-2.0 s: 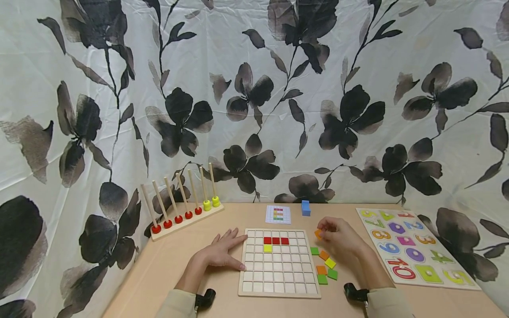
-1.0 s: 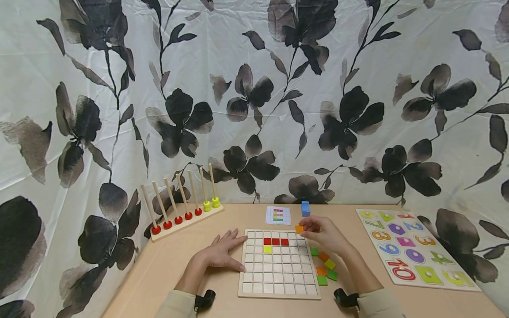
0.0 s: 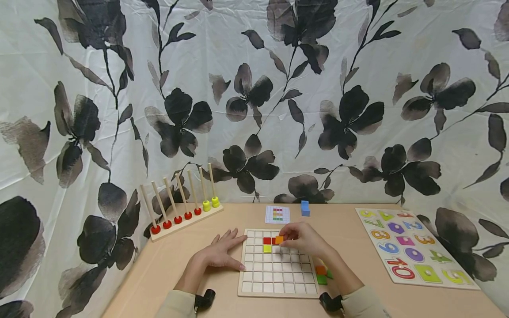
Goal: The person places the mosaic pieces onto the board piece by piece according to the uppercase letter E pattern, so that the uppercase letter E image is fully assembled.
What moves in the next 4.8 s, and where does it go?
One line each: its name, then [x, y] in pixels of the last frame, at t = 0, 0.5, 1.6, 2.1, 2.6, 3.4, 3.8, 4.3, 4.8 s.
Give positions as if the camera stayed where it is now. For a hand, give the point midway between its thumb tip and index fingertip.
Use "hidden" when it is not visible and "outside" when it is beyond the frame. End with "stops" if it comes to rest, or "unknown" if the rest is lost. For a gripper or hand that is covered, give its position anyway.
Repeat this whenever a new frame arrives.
orange square mosaic tile: [279, 239] [271, 246] [268, 255] stops
right hand: [278, 243] [269, 248] [267, 259] [266, 260] [267, 261] [278, 243] [291, 236] [303, 235] [315, 237]

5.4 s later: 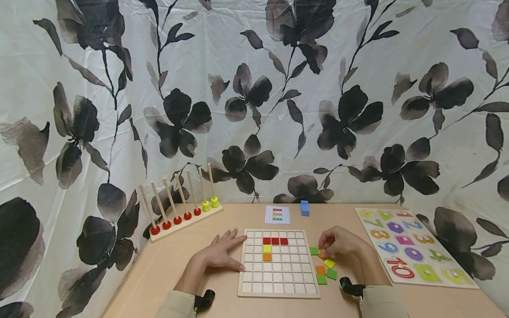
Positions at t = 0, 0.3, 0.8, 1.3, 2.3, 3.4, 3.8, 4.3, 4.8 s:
orange square mosaic tile: [323, 254] [323, 255] [323, 256] [322, 253] [311, 236] [286, 233] [279, 240] [277, 249] [278, 254]
right hand: [320, 254] [321, 255] [321, 257] [320, 254] [310, 234] [286, 237] [279, 244] [277, 252] [277, 258]

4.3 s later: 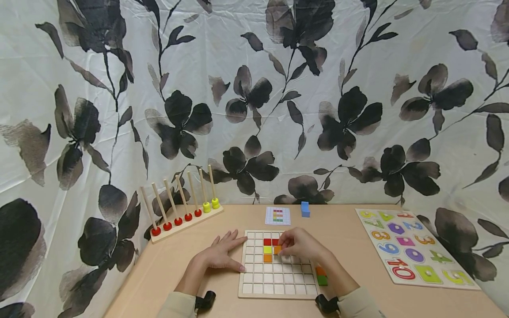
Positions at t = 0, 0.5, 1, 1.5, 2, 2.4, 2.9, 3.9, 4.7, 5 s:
right hand: [277, 253] [278, 259] [277, 260] [276, 261] [277, 259] [283, 246] [300, 241] [319, 266] [321, 273] [322, 273]

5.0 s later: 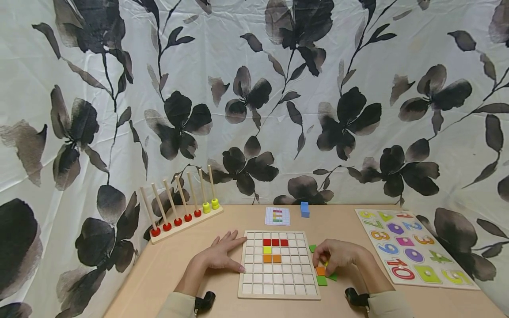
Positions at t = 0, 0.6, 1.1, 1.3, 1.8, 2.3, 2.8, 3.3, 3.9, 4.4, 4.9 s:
orange square mosaic tile: [321, 271] [319, 266] [315, 259] [312, 254] [305, 244] [292, 237] [287, 241] [286, 245] [286, 256] stops
right hand: [321, 273] [317, 269] [316, 262] [313, 256] [303, 245] [290, 237] [286, 243] [284, 249] [285, 260] stops

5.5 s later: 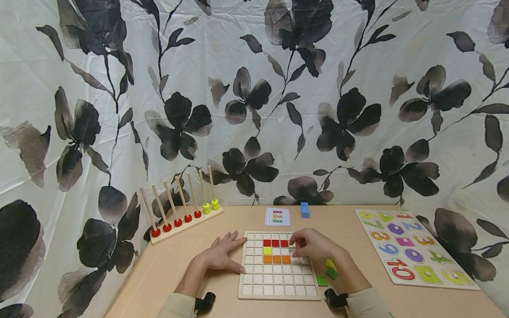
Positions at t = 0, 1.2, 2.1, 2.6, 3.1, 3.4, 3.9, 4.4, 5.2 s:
yellow square mosaic tile: [329, 264] [329, 264] [328, 262] [329, 261] [329, 260] [329, 258] [322, 249] [307, 236] [288, 240]
right hand: [290, 253] [313, 248] [328, 264] [329, 264] [329, 263] [328, 260] [322, 248] [307, 236] [288, 242]

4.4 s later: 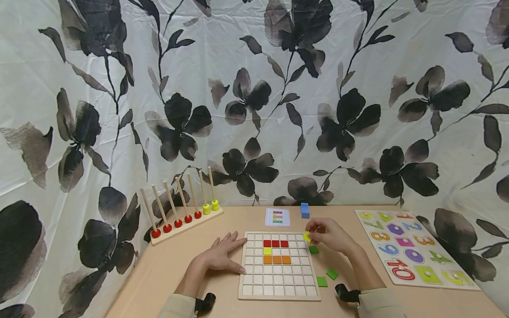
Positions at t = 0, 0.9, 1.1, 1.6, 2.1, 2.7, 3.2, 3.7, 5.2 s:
yellow square mosaic tile: [307, 237] [288, 240] [284, 243] [277, 249] [271, 255] [268, 264] [268, 267] stops
right hand: [307, 236] [288, 242] [284, 244] [277, 252] [270, 259] [269, 268] [268, 271] [268, 272] [300, 230]

